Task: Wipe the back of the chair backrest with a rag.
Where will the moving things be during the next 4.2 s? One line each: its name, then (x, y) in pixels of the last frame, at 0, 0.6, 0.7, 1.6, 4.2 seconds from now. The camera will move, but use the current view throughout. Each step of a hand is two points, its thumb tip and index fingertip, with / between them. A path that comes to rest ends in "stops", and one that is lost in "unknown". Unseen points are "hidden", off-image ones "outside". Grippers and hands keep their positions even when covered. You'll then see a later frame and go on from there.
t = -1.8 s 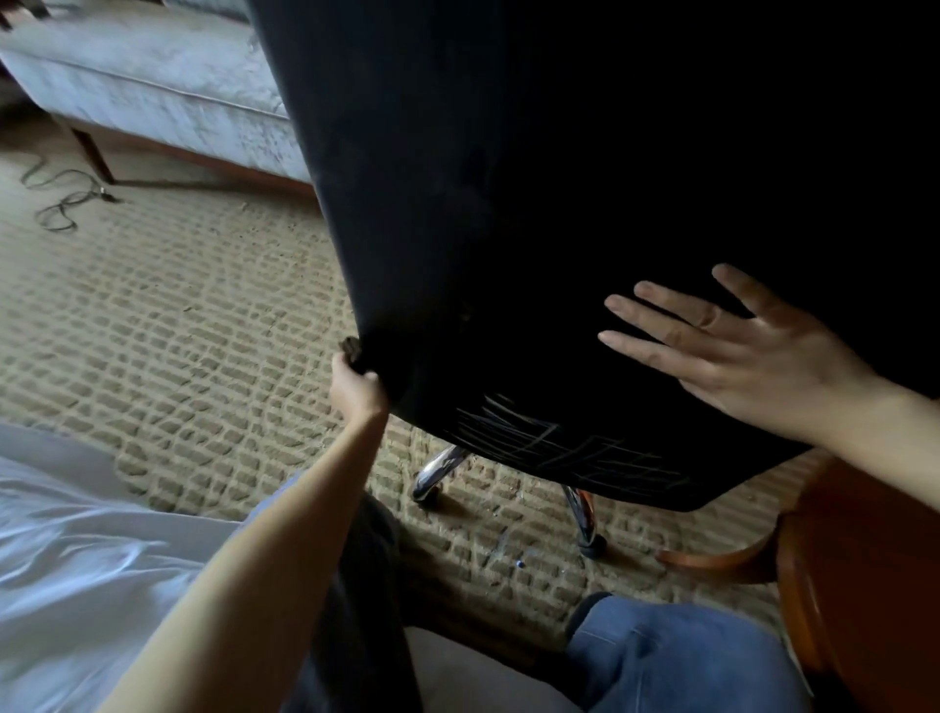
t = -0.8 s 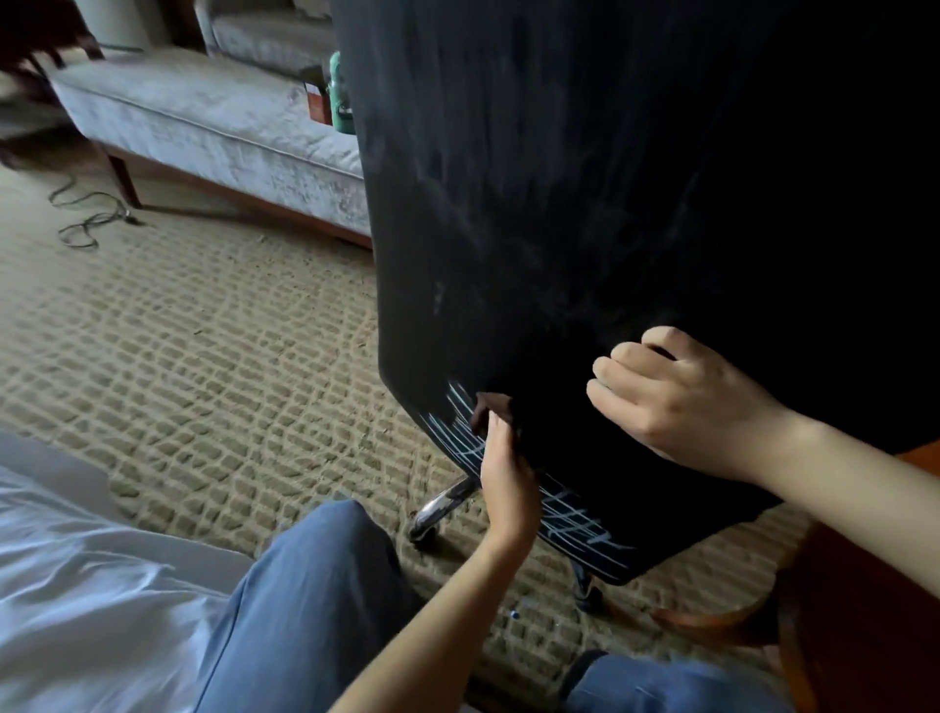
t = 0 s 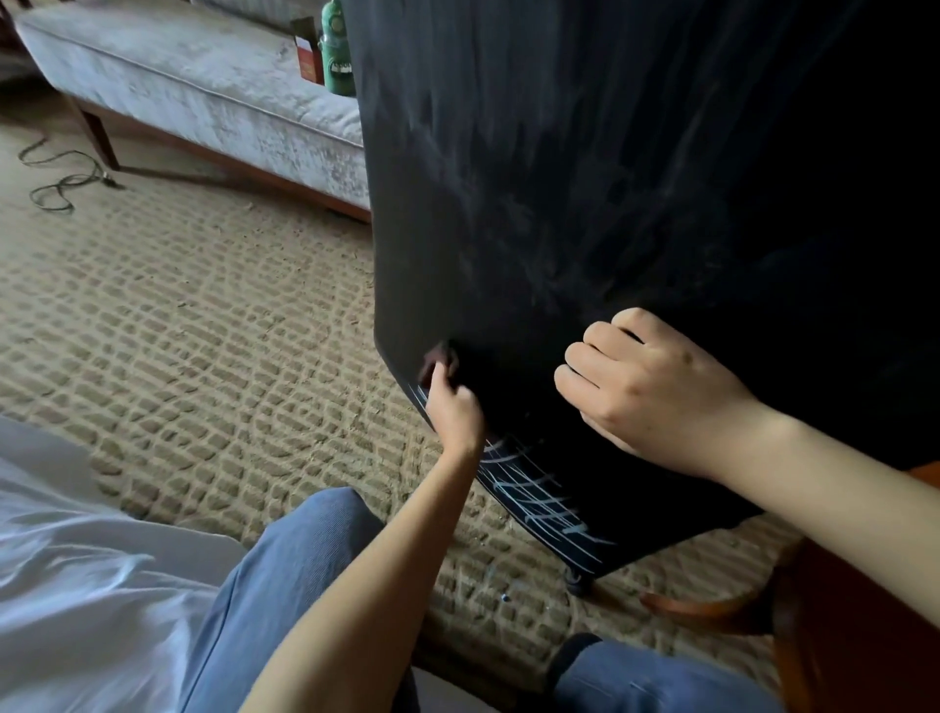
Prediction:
black leather office chair: (617, 221) (598, 206) (594, 207) (514, 229) (571, 239)
dark brown rag: (441, 362) (437, 358) (452, 358) (402, 366) (493, 429)
left hand: (457, 398)/(451, 356) (468, 396)/(467, 349) (486, 398)/(477, 346) (418, 398)/(415, 359) (527, 471)/(507, 407)
right hand: (596, 375)/(599, 381) (551, 351)/(556, 376) (538, 380)/(546, 394) (493, 401)/(463, 348) (670, 508)/(628, 476)

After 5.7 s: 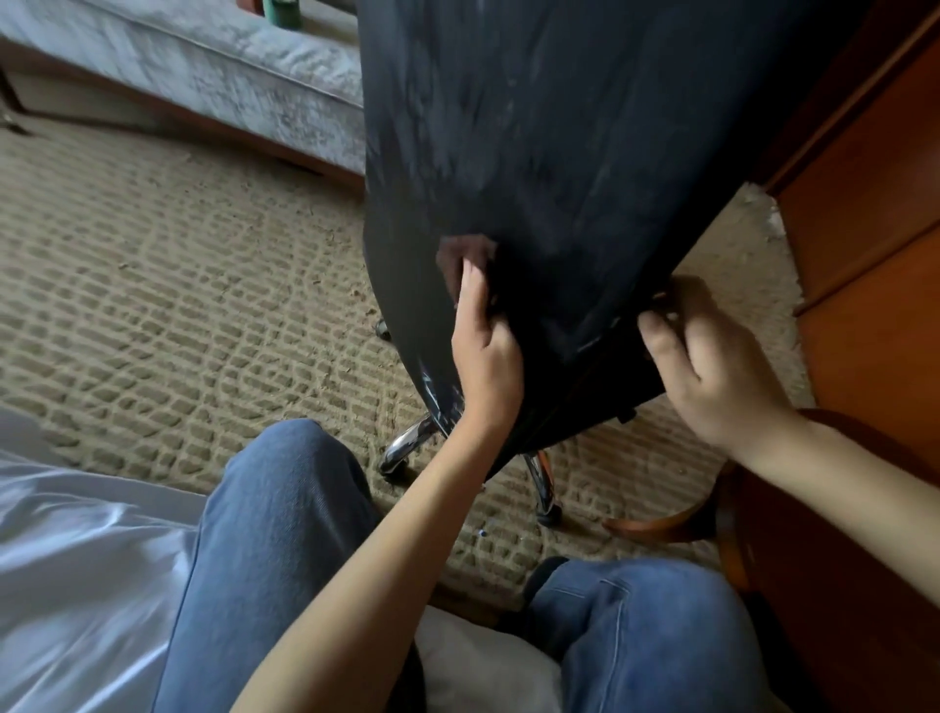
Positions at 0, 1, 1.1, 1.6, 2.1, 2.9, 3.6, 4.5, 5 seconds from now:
black leather office chair: (529, 162) (583, 129) (581, 129) (561, 144) (562, 164) (547, 201) (532, 197) (550, 195) (562, 203)
dark brown rag: (466, 260) (570, 275) (546, 318) (472, 350) (502, 408) (501, 439) (452, 382) (414, 347) (448, 413)
left hand: (498, 314)/(484, 249) (578, 330)/(623, 318) (547, 369)/(588, 358) (475, 393)/(502, 329) (514, 457)/(529, 398) (529, 472)/(514, 431) (468, 403)/(472, 372) (420, 374)/(422, 340) (460, 442)/(459, 409)
right hand: (643, 312)/(633, 297) (752, 178)/(713, 231) (742, 202)/(700, 240) (612, 301)/(623, 271) (607, 326)/(612, 310) (570, 367)/(584, 354) (544, 356)/(561, 338) (536, 402)/(547, 394) (581, 418)/(587, 450)

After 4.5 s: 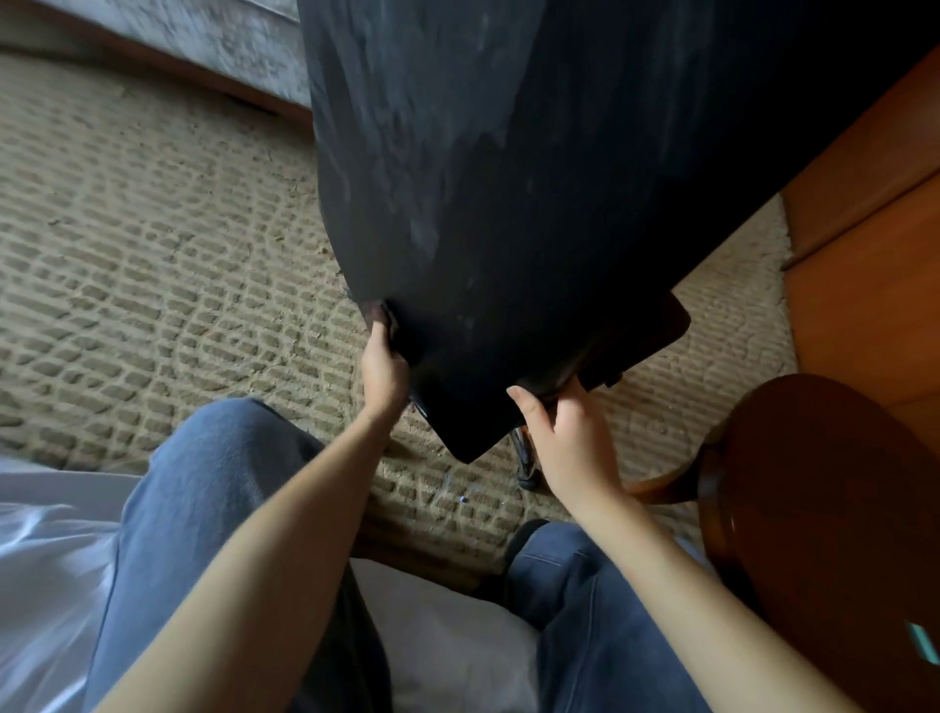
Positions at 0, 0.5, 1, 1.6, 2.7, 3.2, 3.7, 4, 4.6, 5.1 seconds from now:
black leather office chair: (529, 140) (544, 150) (558, 134) (566, 84) (674, 163) (678, 185) outside (804, 222) (800, 197) (785, 176)
dark brown rag: (380, 319) (421, 390) (450, 436) (536, 292) outside hidden outside outside outside outside
left hand: (388, 349)/(389, 310) (434, 421)/(433, 385) (464, 461)/(468, 428) (577, 348)/(571, 257) outside unknown
right hand: (513, 387)/(526, 376) (563, 402)/(569, 434) (554, 398)/(560, 417) (586, 400)/(594, 355) outside (924, 264)/(917, 231) unknown

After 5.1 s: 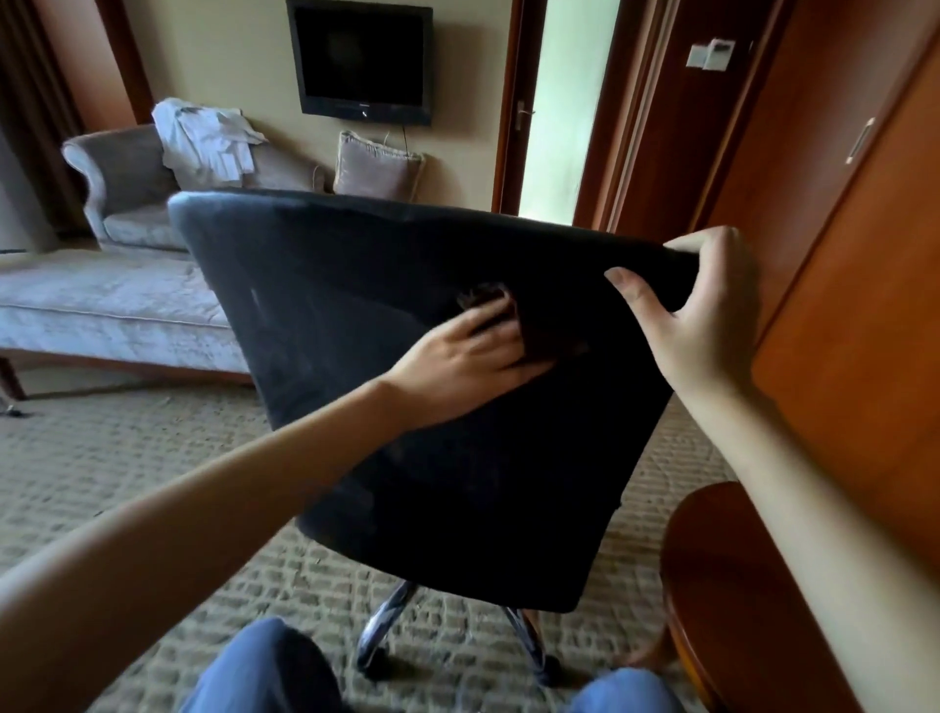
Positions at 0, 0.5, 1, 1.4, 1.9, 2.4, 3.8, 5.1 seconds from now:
black leather office chair: (448, 404) (460, 394) (457, 401) (456, 383) (464, 397) (465, 393) (468, 409) (494, 412)
dark brown rag: (514, 320) (489, 472) (438, 294) (440, 504) (407, 290) (395, 486) (367, 264) hidden
left hand: (503, 353)/(539, 352) (473, 499)/(500, 480) (424, 321)/(469, 298) (438, 531)/(466, 514) (381, 320)/(419, 289) (401, 508)/(422, 498) (323, 287)/(377, 252) (432, 280)/(440, 205)
right hand: (618, 257)/(667, 258) (624, 257)/(669, 257) (501, 238)/(501, 203) (476, 253)/(487, 204) (509, 248)/(526, 205) (510, 249)/(527, 206) (451, 253)/(483, 211) (493, 258)/(518, 226)

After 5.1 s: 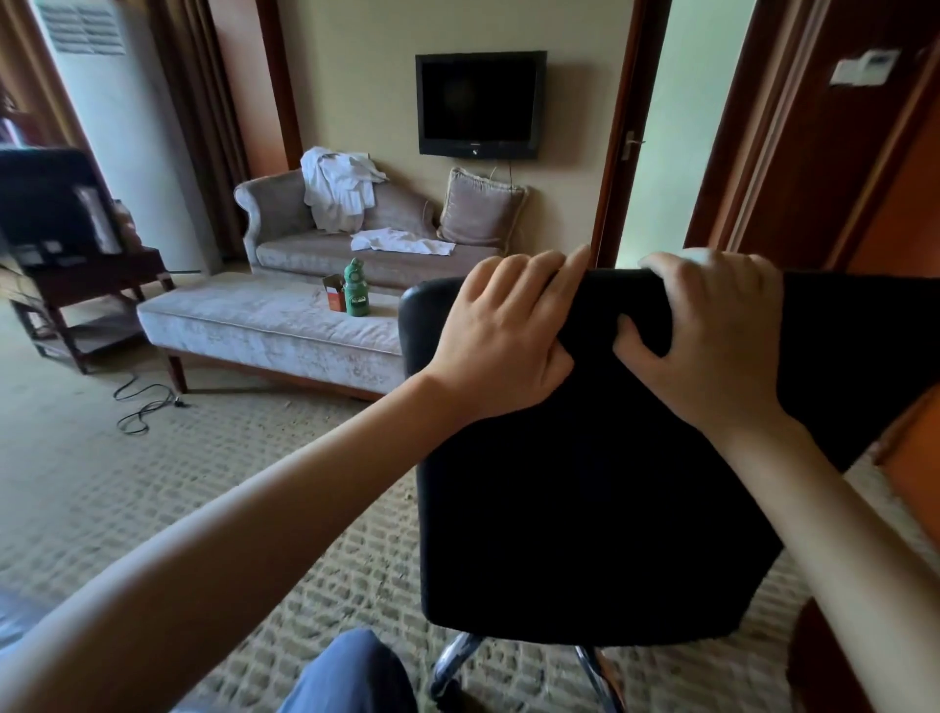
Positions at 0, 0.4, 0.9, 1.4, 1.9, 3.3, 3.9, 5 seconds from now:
black leather office chair: (609, 463) (608, 468) (596, 476) (602, 481) (586, 476) (772, 484) (770, 467) (810, 435)
dark brown rag: hidden (449, 261) (399, 257) (416, 358) (457, 520) (745, 525) (791, 386) (685, 495)
left hand: (557, 326)/(569, 254) (425, 284)/(437, 265) (381, 286)/(397, 260) (428, 362)/(418, 347) (461, 530)/(451, 491) (725, 533)/(720, 462) (786, 403)/(780, 356) (684, 501)/(684, 472)
right hand: (619, 306)/(648, 274) (613, 304)/(640, 268) (604, 303)/(633, 263) (561, 288)/(581, 266) (511, 296)/(529, 290) (929, 315)/(872, 324) outside/(908, 302) outside

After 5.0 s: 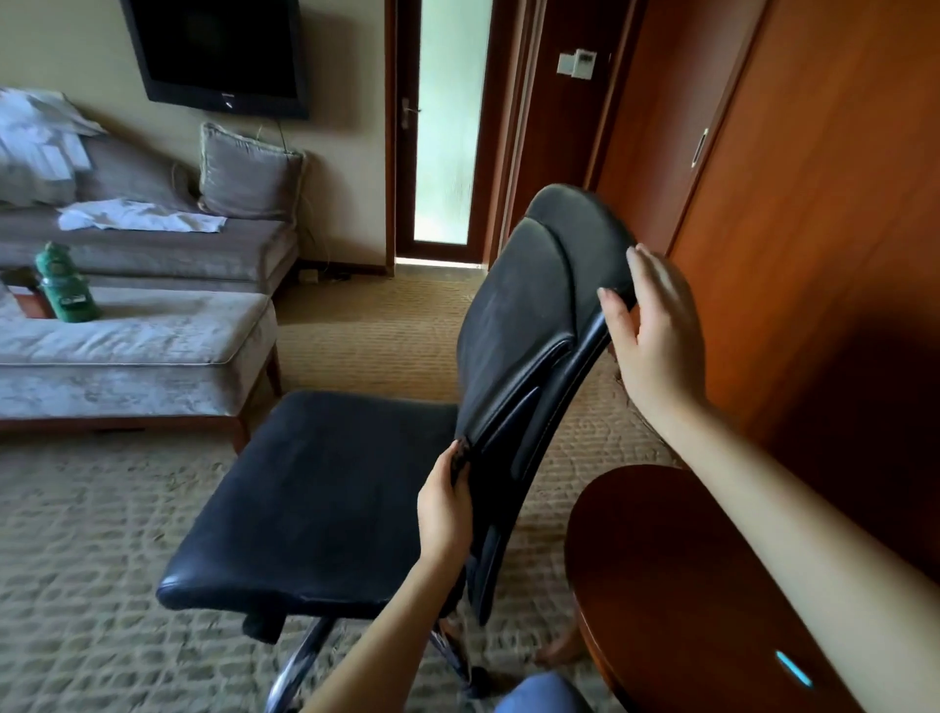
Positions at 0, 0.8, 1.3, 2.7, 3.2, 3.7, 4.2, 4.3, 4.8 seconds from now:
black leather office chair: (514, 397) (440, 361) (440, 361) (422, 274) (422, 278) (413, 282) (411, 282) (405, 281) (401, 269)
dark brown rag: (461, 459) (438, 506) (451, 557) (468, 220) (437, 342) (464, 324) (447, 276) (447, 231) (412, 325)
left hand: (460, 465)/(459, 437) (436, 502)/(439, 504) (453, 551)/(434, 570) (363, 460)/(350, 418) (355, 512)/(344, 460) (353, 514)/(343, 460) (344, 493)/(344, 455) (322, 463)/(324, 434) (322, 277)/(322, 282)
right hand: (609, 286)/(634, 247) (428, 510)/(434, 505) (461, 547)/(465, 546) (476, 233)/(470, 213) (446, 339)/(450, 348) (465, 322)/(465, 329) (446, 266)/(443, 268) (452, 224)/(447, 214) (414, 336)/(415, 343)

